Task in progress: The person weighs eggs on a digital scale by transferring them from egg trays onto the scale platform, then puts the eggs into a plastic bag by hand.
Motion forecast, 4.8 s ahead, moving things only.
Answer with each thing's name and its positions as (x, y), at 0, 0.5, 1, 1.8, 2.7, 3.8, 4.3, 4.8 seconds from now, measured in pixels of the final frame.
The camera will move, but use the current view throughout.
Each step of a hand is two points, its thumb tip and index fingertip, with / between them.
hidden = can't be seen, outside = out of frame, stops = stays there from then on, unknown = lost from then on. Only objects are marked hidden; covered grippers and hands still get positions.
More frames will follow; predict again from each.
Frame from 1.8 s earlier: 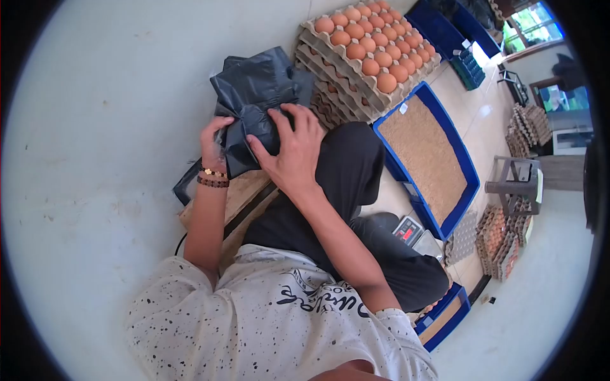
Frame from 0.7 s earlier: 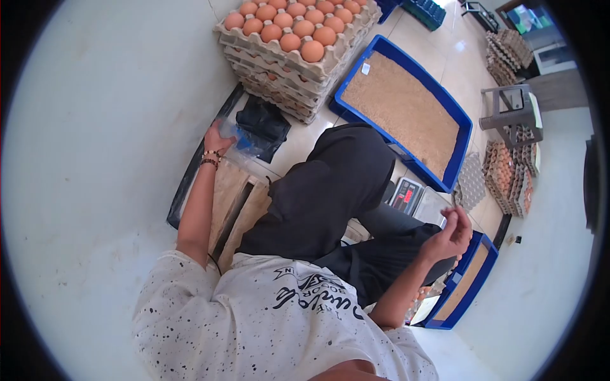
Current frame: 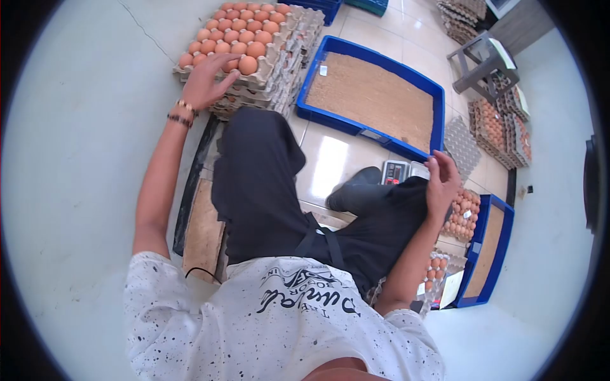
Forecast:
brown egg: (247, 65) (247, 52) (418, 192) (412, 220) (419, 217) stops
brown egg: (231, 64) (231, 64) (231, 64) (231, 62) (370, 167) (413, 204) stops
brown egg: (255, 50) (255, 50) (255, 50) (255, 50) (255, 50) (268, 49) (443, 206) (408, 228)
left hand: (237, 73)/(237, 56) (246, 60)/(250, 41) (368, 156)/(390, 132) (243, 70)/(241, 56) (363, 173)/(377, 145) (278, 60)/(279, 32) (416, 181)/(437, 151) (255, 46)/(241, 40)
right hand: (435, 159)/(435, 154) (427, 163)/(427, 157) (415, 184)/(412, 164) (418, 213)/(422, 214) (364, 157)/(360, 130) (420, 198)/(430, 198) (447, 200)/(443, 183) (412, 220)/(413, 222)

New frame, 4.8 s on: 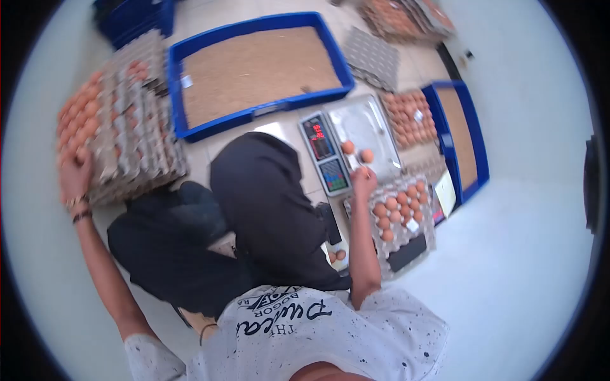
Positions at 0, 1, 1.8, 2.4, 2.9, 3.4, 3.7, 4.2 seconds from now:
brown egg: (82, 154) (304, 237) (386, 171) hidden hidden (372, 170) stops
brown egg: (87, 131) (87, 131) (93, 125) (99, 139) (293, 219) (401, 142) (369, 136) (363, 140)
brown egg: (78, 141) (78, 141) (78, 141) (78, 141) (78, 141) (80, 137) (82, 135) (154, 164)
left hand: (87, 147)/(78, 149) (323, 244)/(322, 226) (89, 137)/(93, 116) (97, 158)/(87, 122) (192, 217)/(191, 179) (79, 145)/(83, 123) (76, 139)/(79, 118) (158, 185)/(142, 142)
right hand: (358, 168)/(362, 168) (296, 246)/(289, 216) (384, 164)/(395, 163) (382, 155)/(395, 152) (283, 224)/(280, 192) (404, 137)/(404, 133) (365, 135)/(371, 129) (373, 120)/(372, 114)

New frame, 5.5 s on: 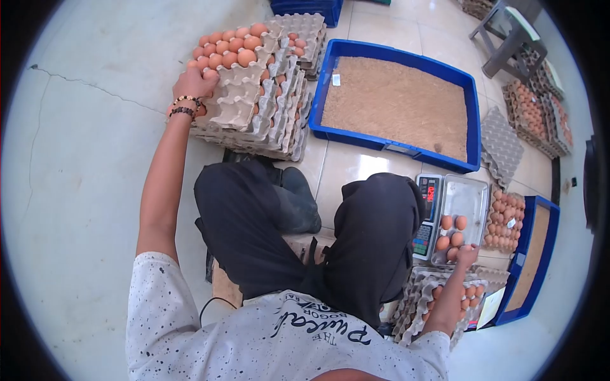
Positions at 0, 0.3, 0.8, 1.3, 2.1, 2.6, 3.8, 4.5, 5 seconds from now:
brown egg: (209, 74) (206, 73) (368, 251) (491, 229) (471, 228) hidden (474, 230) stops
brown egg: (247, 57) (247, 57) (247, 57) (247, 57) (244, 55) (347, 256) (459, 207) stops
brown egg: (230, 59) (230, 59) (230, 59) (230, 59) (230, 59) (230, 59) (227, 53) (417, 239) (477, 202)
left hand: (215, 76)/(205, 81) (209, 72)/(198, 76) (371, 273)/(384, 236) (275, 62)/(276, 37) (236, 57)/(247, 42) (323, 260)/(350, 244) (216, 56)/(227, 40) (305, 179)/(315, 152) (205, 90)/(201, 84)
right hand: (467, 247)/(474, 244) (463, 247)/(472, 245) (375, 296)/(390, 259) (496, 226)/(495, 220) (482, 220)/(491, 217) (328, 270)/(362, 198) (454, 211)/(463, 205) (405, 234)/(404, 211) (477, 195)/(476, 194)

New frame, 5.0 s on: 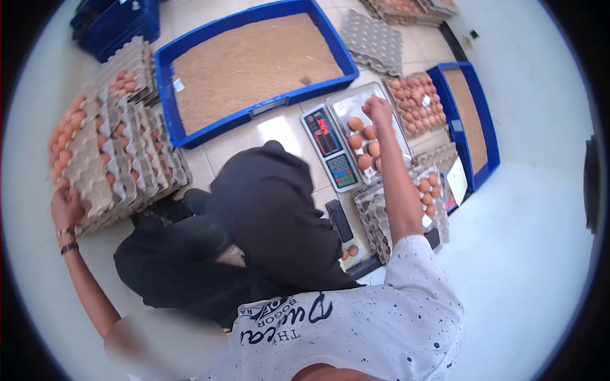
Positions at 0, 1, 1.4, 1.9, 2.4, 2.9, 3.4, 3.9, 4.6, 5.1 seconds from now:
brown egg: (67, 190) (195, 246) (360, 100) (360, 105) (346, 104) (357, 98) stops
brown egg: (72, 218) (72, 218) (74, 214) (76, 210) (72, 210) (209, 258) (418, 119) (401, 150) hidden hidden
brown egg: (65, 227) (65, 227) hidden hidden hidden hidden hidden hidden (62, 223) (167, 320)
left hand: (72, 190)/(68, 185) (199, 274)/(186, 222) (76, 215)/(66, 203) (78, 206)/(71, 212) (74, 207)/(65, 212) (209, 284)/(195, 227) (121, 195)/(111, 167) (73, 217)/(69, 209) (65, 218)/(61, 222) (196, 298)/(177, 277)
right hand: (367, 99)/(366, 99) (219, 264)/(157, 234) (338, 101)/(343, 75) (356, 107)/(359, 96) (343, 108)/(348, 99) (286, 235)/(263, 197) (418, 114)/(414, 106) (401, 144)/(403, 142) (404, 104)/(417, 93) (195, 292)/(166, 263)

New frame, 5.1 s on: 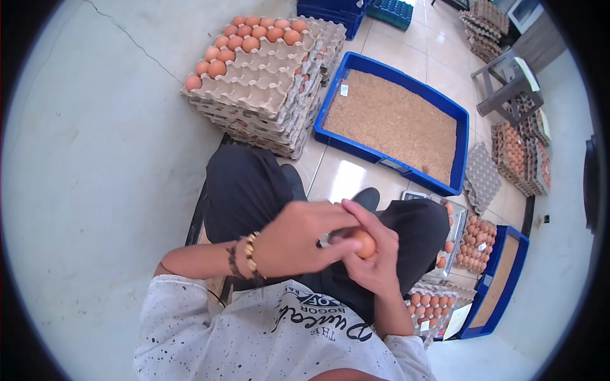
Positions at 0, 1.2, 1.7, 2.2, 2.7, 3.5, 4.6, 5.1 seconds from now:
brown egg: (362, 244) (456, 256) stops
brown egg: (193, 83) (196, 59) (453, 257) (466, 238) (459, 229) hidden (456, 232) (456, 232)
brown egg: (202, 69) hidden hidden hidden hidden (202, 67) (454, 257) (446, 270)
left hand: (349, 247)/(354, 223) (196, 60)/(186, 49) (425, 264)/(449, 247) (253, 78)/(249, 55) (189, 79)/(187, 75) (204, 67)/(197, 66) (226, 58)/(217, 46) (217, 65)/(208, 58)
right hand: (338, 243)/(346, 206) (453, 254)/(458, 254) (451, 257)/(459, 230) (465, 235)/(461, 233) (456, 229)/(461, 227) (473, 239)/(478, 236) (453, 253)/(456, 254) (450, 267)/(451, 269)

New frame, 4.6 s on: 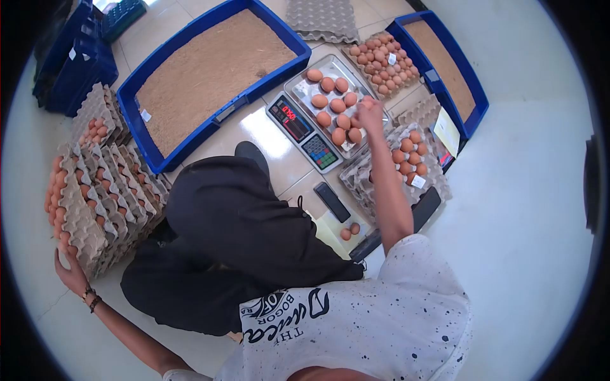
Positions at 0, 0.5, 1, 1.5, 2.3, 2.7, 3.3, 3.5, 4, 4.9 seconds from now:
brown egg: (368, 105) (379, 116) (371, 119) stops
brown egg: (70, 251) (70, 255) (102, 280) (346, 108) (369, 131) stops
brown egg: hidden hidden hidden hidden hidden (63, 246) (57, 243) (53, 259) (281, 165) (299, 88)
left hand: (65, 248)/(57, 247) (72, 248)/(67, 248) (109, 293)/(80, 279) (89, 251)/(70, 238) (77, 280)/(69, 275) (69, 246)/(63, 245) (61, 237)/(56, 246) (60, 262)/(48, 255) (147, 249)/(113, 222) (65, 242)/(63, 246)
right hand: (360, 104)/(367, 100) (379, 112)/(382, 112) (303, 137)/(299, 114) (344, 107)/(335, 113) (360, 125)/(371, 119) (353, 115)/(365, 105) (306, 133)/(312, 119) (280, 157)/(279, 139) (270, 152)/(264, 157) (300, 93)/(299, 80)

